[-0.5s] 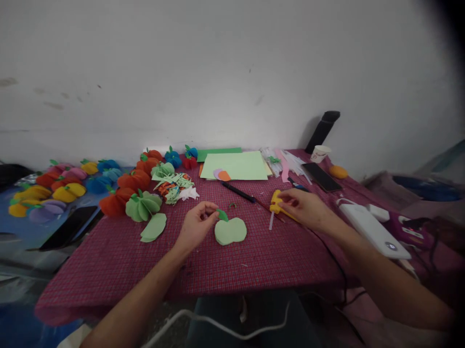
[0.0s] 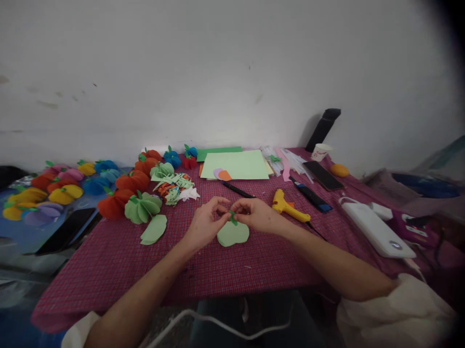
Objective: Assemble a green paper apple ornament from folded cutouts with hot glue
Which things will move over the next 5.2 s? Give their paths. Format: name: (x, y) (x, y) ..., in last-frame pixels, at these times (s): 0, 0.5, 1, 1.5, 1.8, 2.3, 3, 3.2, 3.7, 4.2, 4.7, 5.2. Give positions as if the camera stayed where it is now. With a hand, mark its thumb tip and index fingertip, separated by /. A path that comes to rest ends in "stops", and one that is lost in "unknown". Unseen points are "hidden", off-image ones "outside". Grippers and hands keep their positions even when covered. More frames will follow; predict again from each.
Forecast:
left hand: (229, 214)/(230, 204) (221, 229)/(222, 229) (221, 233)/(221, 235) (218, 235)/(221, 230) (218, 235)/(222, 229) (218, 234)/(223, 229) (220, 235)/(229, 226) (221, 237)/(229, 227) stops

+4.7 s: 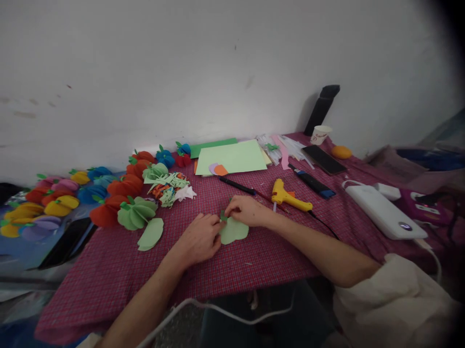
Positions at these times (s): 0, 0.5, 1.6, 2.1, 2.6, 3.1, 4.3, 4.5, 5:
right hand: (233, 212)/(225, 216) (233, 213)/(224, 217) (231, 220)/(225, 224) (230, 219)/(225, 222) (230, 218)/(224, 221) (230, 220)/(225, 222) (233, 220)/(226, 223) stops

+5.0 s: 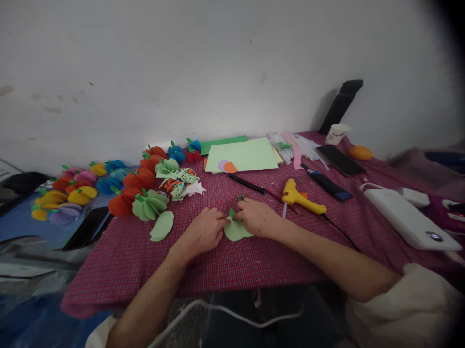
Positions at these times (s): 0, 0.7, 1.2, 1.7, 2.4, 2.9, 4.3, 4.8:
left hand: (225, 229)/(230, 228) (224, 228)/(233, 223) (224, 230)/(237, 222) (224, 229)/(236, 222) (224, 231)/(235, 224) (224, 231)/(234, 225) (231, 209)/(232, 211) (230, 208)/(232, 210)
right hand: (242, 219)/(237, 222) (242, 204)/(235, 204) (236, 204)/(232, 207) (234, 206)/(231, 207) (236, 209)/(229, 208) (235, 209)/(233, 209) (244, 232)/(239, 231) (245, 228)/(234, 225)

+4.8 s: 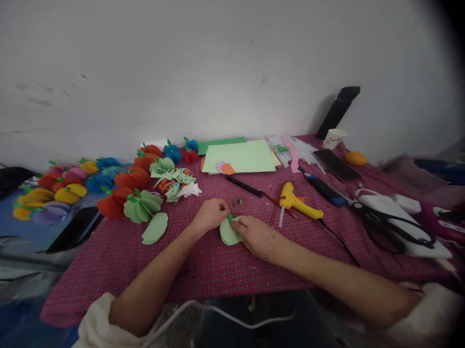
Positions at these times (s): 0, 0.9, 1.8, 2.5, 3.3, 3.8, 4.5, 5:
light green folded paper apple: (232, 231) (238, 231) (236, 229) (240, 222) (243, 216) (247, 219) (245, 224) (245, 225)
small dark green paper leaf: (230, 217) (229, 218) (226, 218) (229, 214) (234, 204) (244, 209) stops
left hand: (227, 211)/(228, 213) (222, 213)/(226, 210) (224, 233)/(219, 227) (234, 230)/(232, 224) (237, 212)/(237, 215) (243, 217)/(243, 223) (248, 223)/(249, 225) (248, 219)/(249, 223)
right hand: (241, 232)/(230, 229) (258, 231)/(244, 220) (248, 224)/(248, 209) (256, 228)/(254, 227) (270, 234)/(268, 214) (254, 238)/(263, 209) (261, 234)/(255, 226) (258, 233)/(254, 225)

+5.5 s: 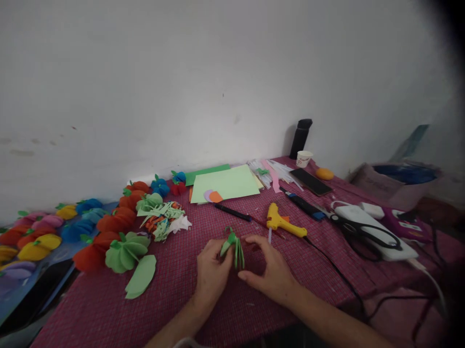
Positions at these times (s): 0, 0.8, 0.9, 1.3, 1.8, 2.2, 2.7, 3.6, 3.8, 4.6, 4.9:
light green folded paper apple: (234, 249) (238, 251) (238, 252) (241, 248) (240, 247) (240, 247) (242, 245) (238, 253) stops
left hand: (231, 248)/(234, 251) (233, 243)/(233, 247) (231, 242)/(232, 249) (230, 241)/(230, 236) (232, 242)/(232, 244) (232, 242)/(232, 244) (233, 243)/(224, 234) (237, 245)/(239, 246) (237, 246)/(239, 246) (238, 247)/(239, 247) (237, 246)/(238, 250)
right hand: (242, 272)/(247, 242) (250, 248)/(245, 243) (250, 249)/(245, 244) (253, 245)/(249, 240) (253, 245)/(249, 241) (252, 246)/(249, 241) (254, 244)/(251, 238) (248, 264)/(239, 242) (248, 264)/(239, 243) (250, 260)/(241, 243) (249, 260)/(241, 243)

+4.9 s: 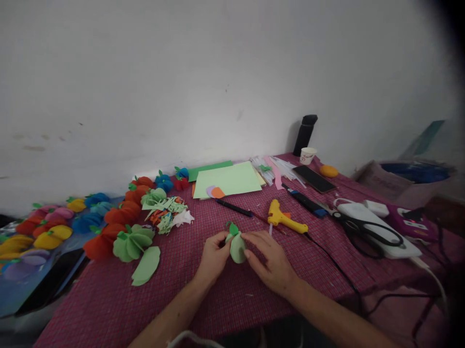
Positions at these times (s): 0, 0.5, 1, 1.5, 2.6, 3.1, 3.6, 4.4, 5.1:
light green folded paper apple: (237, 247) (237, 250) (237, 250) (237, 250) (235, 245) (236, 244) (236, 241) (236, 251) (221, 242)
small dark green paper leaf: (233, 229) (232, 230) (231, 229) (231, 230) (229, 230) (227, 230) (227, 231) (232, 234) (214, 227)
left hand: (237, 240)/(239, 244) (237, 239)/(237, 248) (236, 239)/(235, 246) (235, 239)/(235, 244) (235, 237)/(234, 241) (233, 237)/(233, 240) (231, 237)/(231, 241) (235, 241)/(236, 242) (220, 235)/(218, 236)
right hand: (249, 253)/(240, 237) (247, 254)/(238, 238) (244, 260)/(237, 239) (241, 267)/(238, 238) (245, 263)/(238, 238) (252, 260)/(240, 238) (253, 255)/(241, 237) (249, 251)/(243, 243) (225, 246)/(227, 223)

